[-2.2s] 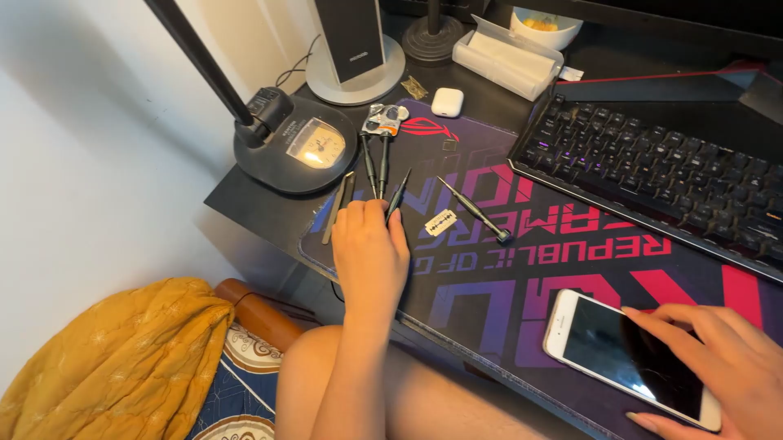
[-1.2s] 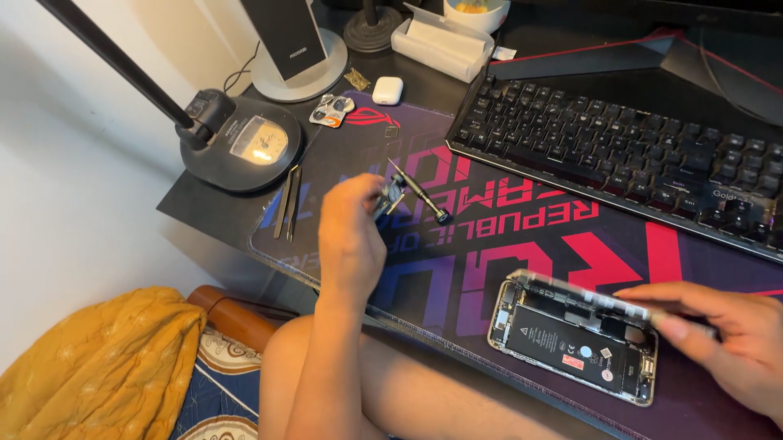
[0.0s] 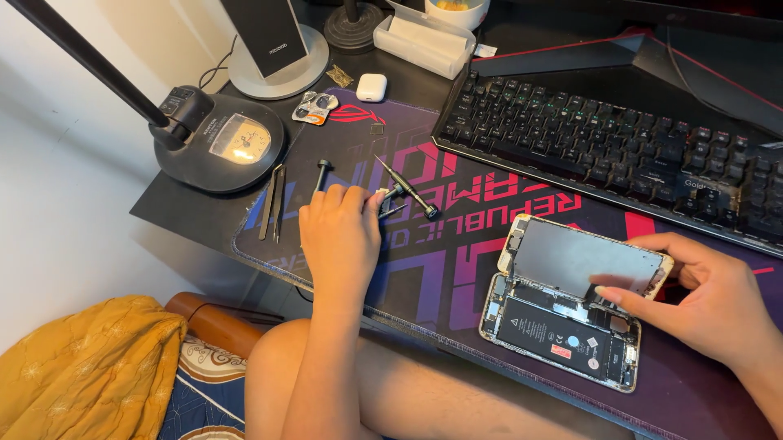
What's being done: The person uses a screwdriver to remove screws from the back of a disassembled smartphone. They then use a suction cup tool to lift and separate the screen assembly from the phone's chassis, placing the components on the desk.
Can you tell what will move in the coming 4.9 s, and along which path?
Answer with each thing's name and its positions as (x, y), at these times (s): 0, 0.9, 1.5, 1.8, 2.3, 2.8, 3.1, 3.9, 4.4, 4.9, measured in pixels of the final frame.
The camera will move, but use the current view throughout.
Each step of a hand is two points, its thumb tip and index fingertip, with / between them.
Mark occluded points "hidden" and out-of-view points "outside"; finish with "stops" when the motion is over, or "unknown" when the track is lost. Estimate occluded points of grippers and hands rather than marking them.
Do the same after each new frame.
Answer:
dark green precision screwdriver: (384, 196) (562, 366) (577, 303) (569, 304) hidden hidden hidden hidden (560, 290) (549, 285)
dark green precision screwdriver: (321, 181) (317, 202) stops
dark green precision screwdriver: (382, 216) (333, 241) stops
left hand: (379, 192)/(365, 208) (545, 328)/(565, 324) (560, 312)/(573, 295) (555, 311)/(570, 291) (557, 318)/(601, 309) (558, 318)/(608, 309) (587, 311)/(629, 307) (574, 311)/(629, 290) (565, 307)/(557, 248) (553, 305)/(545, 243)
right hand: (606, 300)/(615, 260) (616, 321)/(616, 234) (607, 354)/(594, 278) (603, 346)/(594, 272) (604, 345)/(593, 270) (603, 342)/(594, 271) (608, 330)/(592, 266) (606, 337)/(594, 262) (607, 306)/(600, 254) (611, 289)/(604, 252)

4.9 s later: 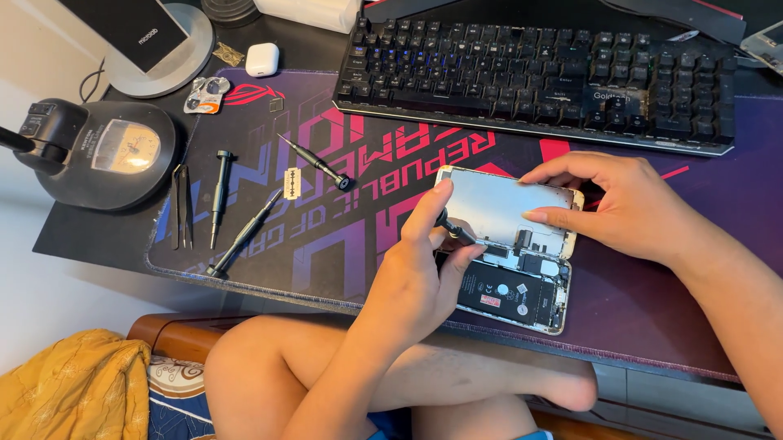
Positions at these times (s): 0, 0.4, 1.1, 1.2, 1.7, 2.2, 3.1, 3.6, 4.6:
dark green precision screwdriver: (458, 232) (462, 236) (467, 236) (468, 236) (471, 236) (358, 209) (310, 190) (462, 251) (491, 259)
dark precision screwdriver with wide cap: (314, 161) (314, 161) (314, 161) (314, 161) (314, 161) (314, 161) (267, 152) (284, 161) (284, 161)
left hand: (472, 251)/(444, 189) (473, 252)/(454, 205) (489, 259)/(521, 227) (523, 251)/(513, 219) (484, 252)/(467, 199) (391, 197)/(332, 133) (322, 173)/(315, 171) (488, 274)/(432, 216) (501, 254)/(510, 210)

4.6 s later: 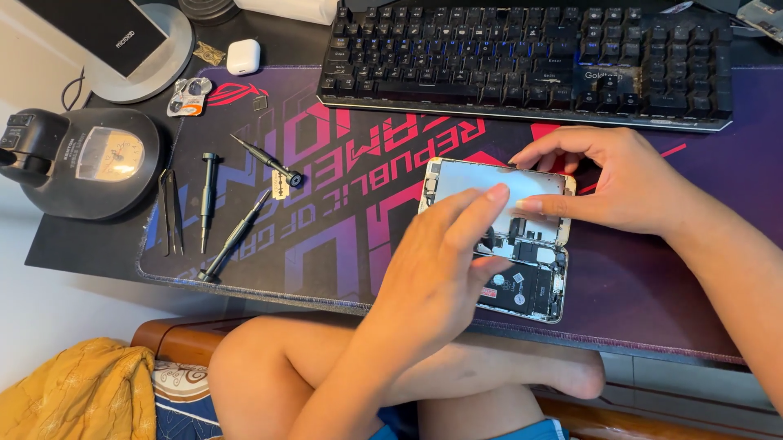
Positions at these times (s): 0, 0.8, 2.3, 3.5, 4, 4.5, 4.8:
dark green precision screwdriver: (480, 249) (445, 221) (336, 232) hidden hidden hidden hidden
left hand: (491, 243)/(494, 199) (469, 239)/(417, 174) (376, 212)/(374, 209) (508, 264)/(532, 236) (525, 263)/(562, 236) (533, 250)/(584, 238) (520, 247)/(533, 205)
right hand: (525, 212)/(514, 168) (525, 206)/(513, 169) (523, 210)/(507, 173) (533, 201)/(515, 169) (530, 200)/(513, 169) (529, 201)/(510, 169) (537, 200)/(510, 170)

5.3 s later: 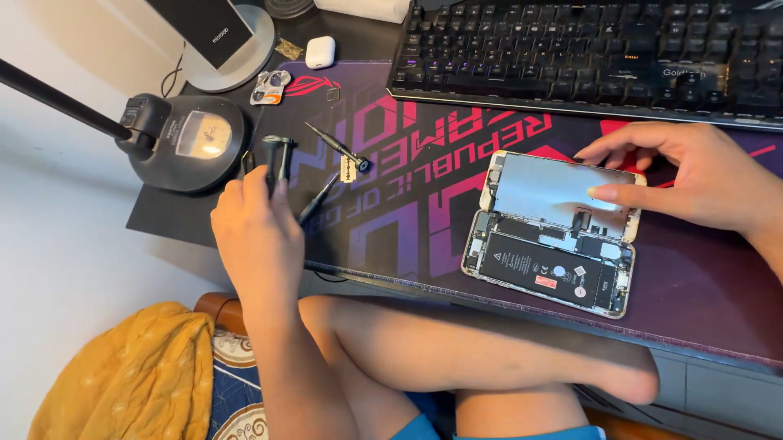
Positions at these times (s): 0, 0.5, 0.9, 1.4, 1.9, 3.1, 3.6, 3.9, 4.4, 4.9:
dark green precision screwdriver: (311, 205) (311, 201) (499, 241) (588, 299) (565, 295) hidden hidden hidden hidden (567, 234)
left hand: (277, 187)/(268, 174) (314, 206)/(304, 209) (495, 252)/(521, 206) (576, 298)/(635, 283) (571, 302)/(611, 290) (567, 247)/(592, 226) (568, 245)/(579, 221) (599, 245)/(645, 237) (574, 248)/(623, 218) (577, 249)/(566, 203)

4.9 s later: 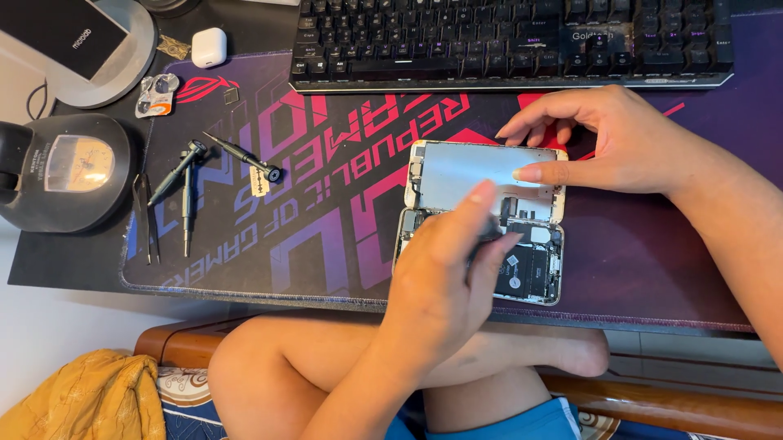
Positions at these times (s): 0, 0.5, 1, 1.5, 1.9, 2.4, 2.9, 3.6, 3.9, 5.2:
white smartphone: (481, 221) (481, 219) (480, 219) (482, 216) (485, 220) (484, 222) (483, 220) (484, 220) (496, 226) (487, 220)
dark green precision screwdriver: (487, 229) (288, 201) (531, 260) (562, 249) (453, 199) (355, 155) (299, 155) (299, 166) (278, 167) (312, 145)
small metal connector bracket: (485, 234) (485, 234) (485, 234) (486, 231) (438, 200) (383, 164) (333, 132) stops
left hand: (505, 238)/(480, 195) (331, 188)/(334, 188) (515, 234)/(489, 230) (491, 243)/(491, 232) (501, 227)/(492, 243) (331, 159)/(347, 140) (287, 137)/(300, 138) (301, 169)/(300, 164) (280, 158)/(282, 169) (308, 136)/(316, 135)

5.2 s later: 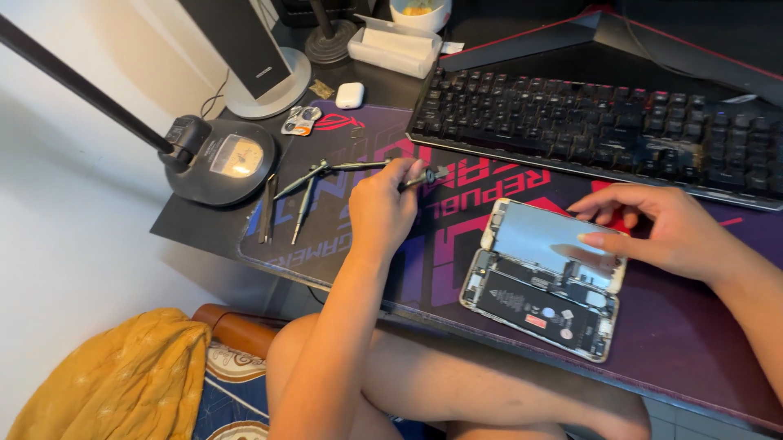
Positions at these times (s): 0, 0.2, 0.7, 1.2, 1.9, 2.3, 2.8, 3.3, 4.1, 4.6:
dark green precision screwdriver: (414, 182) (416, 218) (469, 305) (475, 293) (458, 299) (546, 378) (608, 329) (638, 327) (593, 309) (622, 332)
left hand: (413, 174)/(419, 175) (423, 200)/(432, 185) (494, 329)/(476, 360) (485, 331)/(492, 321) (477, 299)/(490, 259) (562, 383)/(545, 323) (550, 314)/(545, 291) (545, 321)/(549, 287) (529, 298)/(548, 313) (553, 298)/(548, 270)
right hand: (589, 243)/(573, 214) (585, 236)/(576, 209) (592, 231)/(578, 205) (595, 228)/(580, 203) (587, 237)/(574, 209) (589, 265)/(570, 212) (584, 279)/(553, 223) (582, 268)/(558, 219) (587, 261)/(564, 215) (587, 260)/(566, 215)

